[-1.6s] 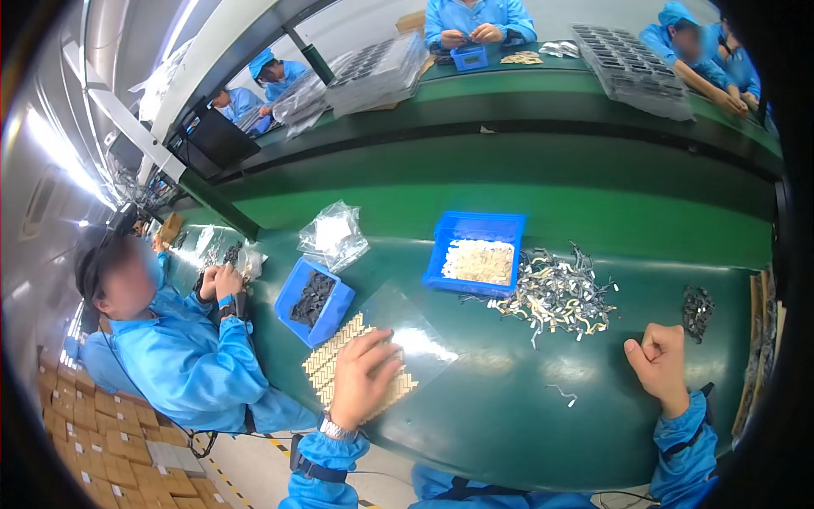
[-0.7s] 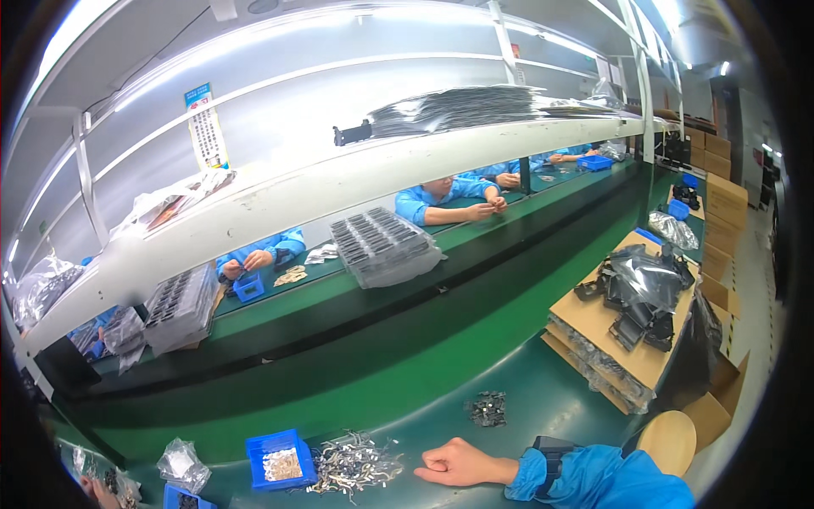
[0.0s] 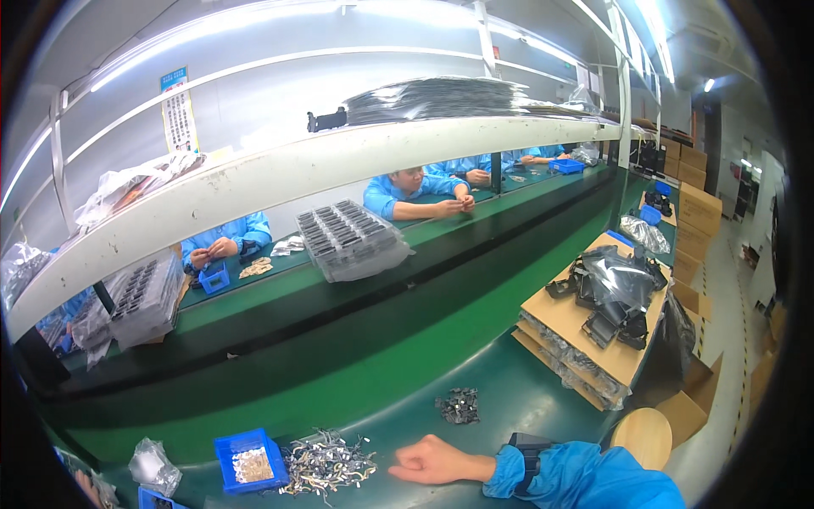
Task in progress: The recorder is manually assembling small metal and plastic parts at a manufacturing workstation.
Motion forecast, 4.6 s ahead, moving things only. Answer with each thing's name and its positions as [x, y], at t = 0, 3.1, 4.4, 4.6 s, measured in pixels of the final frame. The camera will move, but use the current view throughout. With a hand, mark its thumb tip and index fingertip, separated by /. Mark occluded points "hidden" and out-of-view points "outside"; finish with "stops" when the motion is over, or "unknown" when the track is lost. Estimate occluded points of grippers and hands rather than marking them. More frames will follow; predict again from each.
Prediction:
right hand: [392, 470]/[423, 465] [428, 444]/[453, 438] [416, 462]/[445, 452] [417, 461]/[446, 452]

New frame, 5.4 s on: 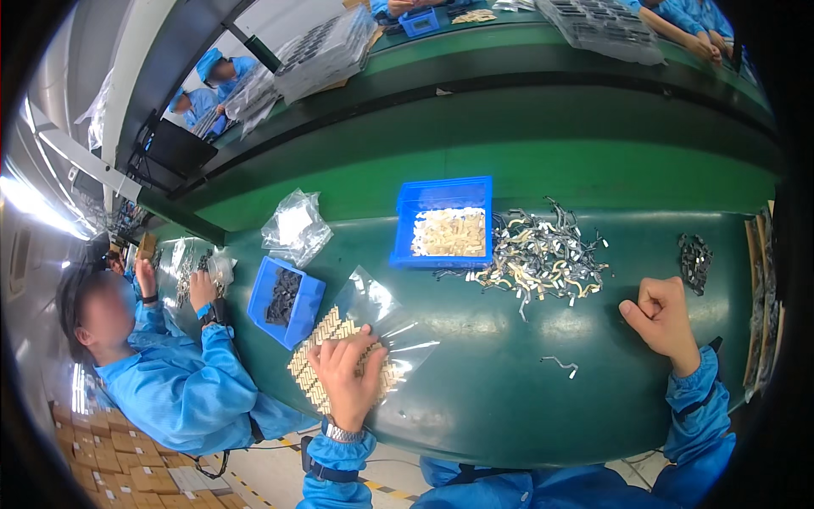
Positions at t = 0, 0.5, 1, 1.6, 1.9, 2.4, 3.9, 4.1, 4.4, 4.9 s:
small amber flex circuit strip: hidden hidden hidden hidden hidden [585, 354] hidden hidden hidden [591, 324]
left hand: [381, 351]/[373, 343] [369, 350]/[369, 348] [372, 348]/[373, 341] [356, 351]/[359, 351] [347, 335]/[349, 330] [569, 345]/[575, 337] [603, 315]/[600, 312] [592, 312]/[587, 306] [597, 318]/[595, 314] [591, 323]/[581, 322]

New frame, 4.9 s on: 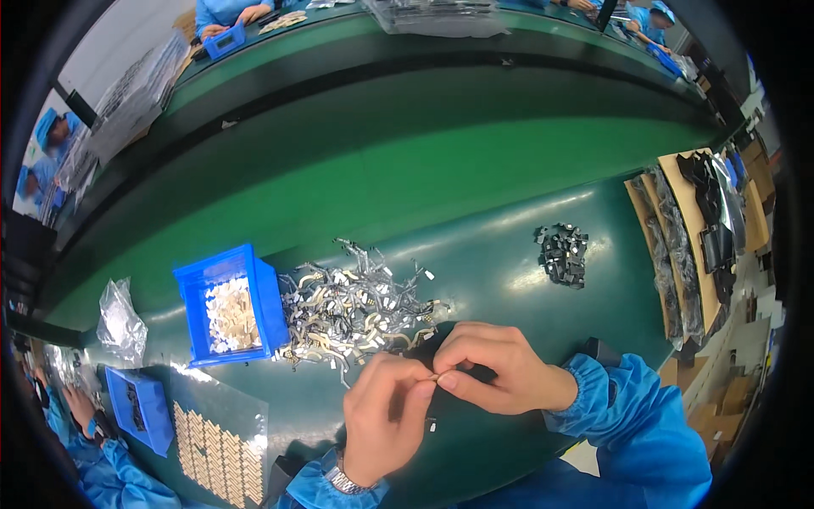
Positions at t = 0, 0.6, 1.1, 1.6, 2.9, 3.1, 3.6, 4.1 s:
small amber flex circuit strip: [434, 378] [429, 366] [428, 367] [430, 367] [427, 358] [430, 359] [435, 361] [441, 364]
small tan backing paper: hidden hidden hidden hidden [441, 349] [399, 317] [250, 293] hidden
left hand: [432, 377]/[420, 378] [427, 372]/[419, 370] [425, 372]/[417, 368] [426, 371]/[418, 370] [426, 365]/[419, 363] [418, 351]/[412, 346] [427, 351]/[421, 337] [427, 380]/[429, 375]
right hand: [440, 382]/[442, 372] [437, 371]/[438, 359] [437, 376]/[434, 360] [437, 373]/[436, 361] [452, 346]/[452, 340] [411, 315]/[410, 312] [267, 290]/[267, 286] [455, 347]/[446, 359]

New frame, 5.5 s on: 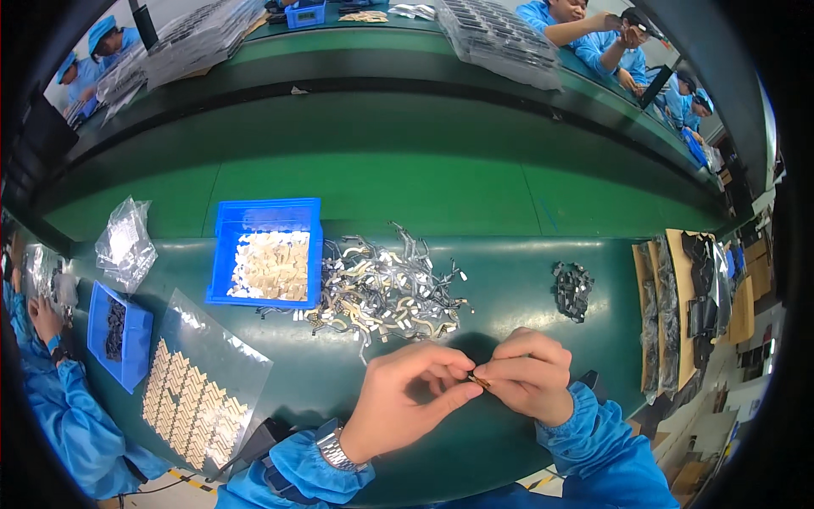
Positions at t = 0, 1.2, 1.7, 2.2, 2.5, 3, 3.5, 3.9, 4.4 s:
small amber flex circuit strip: [478, 379] [471, 375] hidden hidden hidden hidden [463, 381] [474, 409] [475, 406]
left hand: [470, 387]/[468, 366] [464, 378]/[465, 361] [450, 386]/[446, 377] [447, 380]/[442, 368] [448, 375]/[439, 366] [443, 379]/[436, 369] [461, 382]/[453, 372] [469, 405]/[468, 387] [468, 407]/[469, 382]
right hand: [472, 380]/[477, 371] [475, 372]/[480, 362] [462, 388]/[468, 380] [460, 377]/[466, 370] [457, 373]/[462, 366] [444, 370]/[449, 366] [462, 379]/[472, 368] [464, 405]/[476, 391] [468, 398]/[475, 389]

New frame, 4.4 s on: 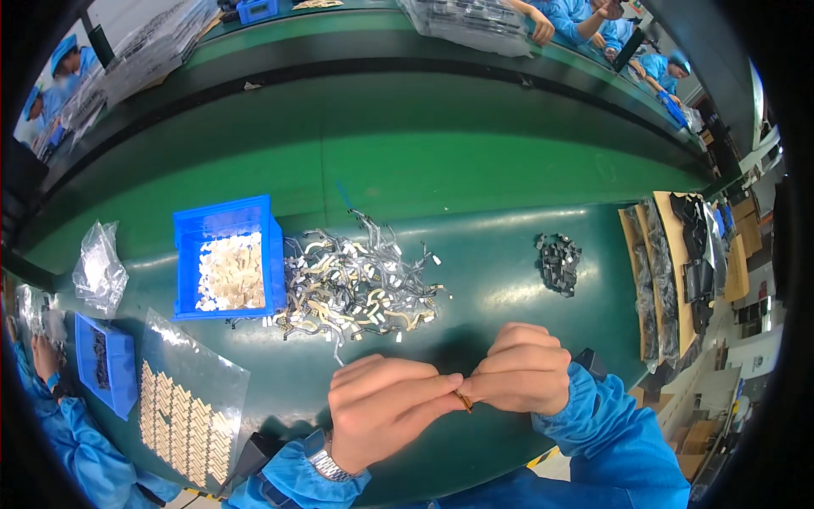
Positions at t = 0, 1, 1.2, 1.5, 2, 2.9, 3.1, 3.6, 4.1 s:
small amber flex circuit strip: [464, 400] [460, 394] [460, 396] [460, 396] [459, 395] [456, 392] [459, 392] [453, 382] [459, 308]
left hand: [458, 401]/[455, 376] [454, 395]/[447, 376] [455, 396]/[451, 382] [451, 395]/[448, 382] [451, 394]/[450, 376] [447, 388]/[440, 382] [451, 395]/[447, 388] [450, 383]/[437, 379] [397, 347]/[388, 345]
right hand: [457, 390]/[462, 382] [452, 390]/[458, 380] [451, 388]/[461, 378] [449, 390]/[458, 380] [449, 391]/[456, 380] [450, 388]/[455, 379] [451, 389]/[455, 381] [451, 376]/[454, 370] [457, 325]/[462, 326]

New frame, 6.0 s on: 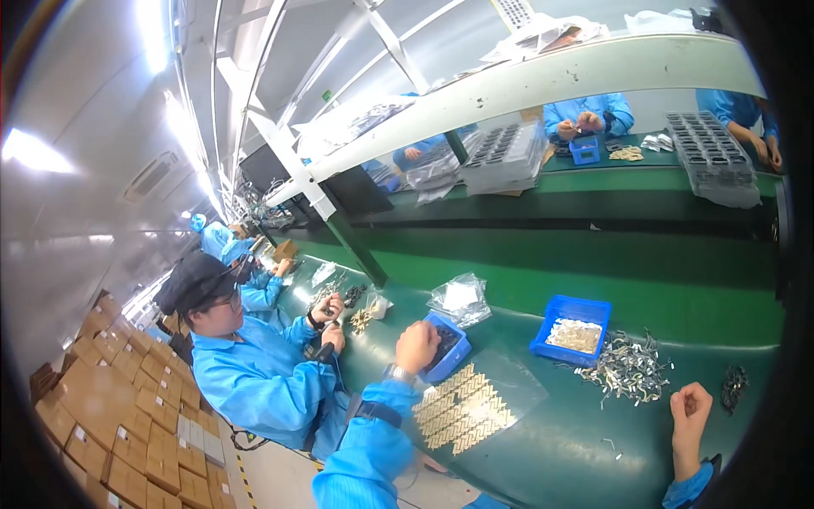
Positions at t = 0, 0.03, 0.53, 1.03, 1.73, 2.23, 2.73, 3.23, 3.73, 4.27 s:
small black plastic part: hidden hidden [540, 341] [655, 408] [637, 431] stops
left hand: [439, 345]/[434, 342] [438, 341]/[432, 338] [532, 351]/[535, 339] [640, 415]/[647, 403] [630, 437]/[636, 421] [631, 438]/[638, 424] stops
right hand: [673, 394]/[679, 402] [674, 394]/[679, 402] [678, 399]/[685, 402] [664, 411]/[670, 415] [650, 425]/[657, 423] [646, 431]/[651, 433] [645, 432]/[652, 433] [645, 433]/[651, 433] [644, 432]/[651, 434] [649, 429]/[650, 426]

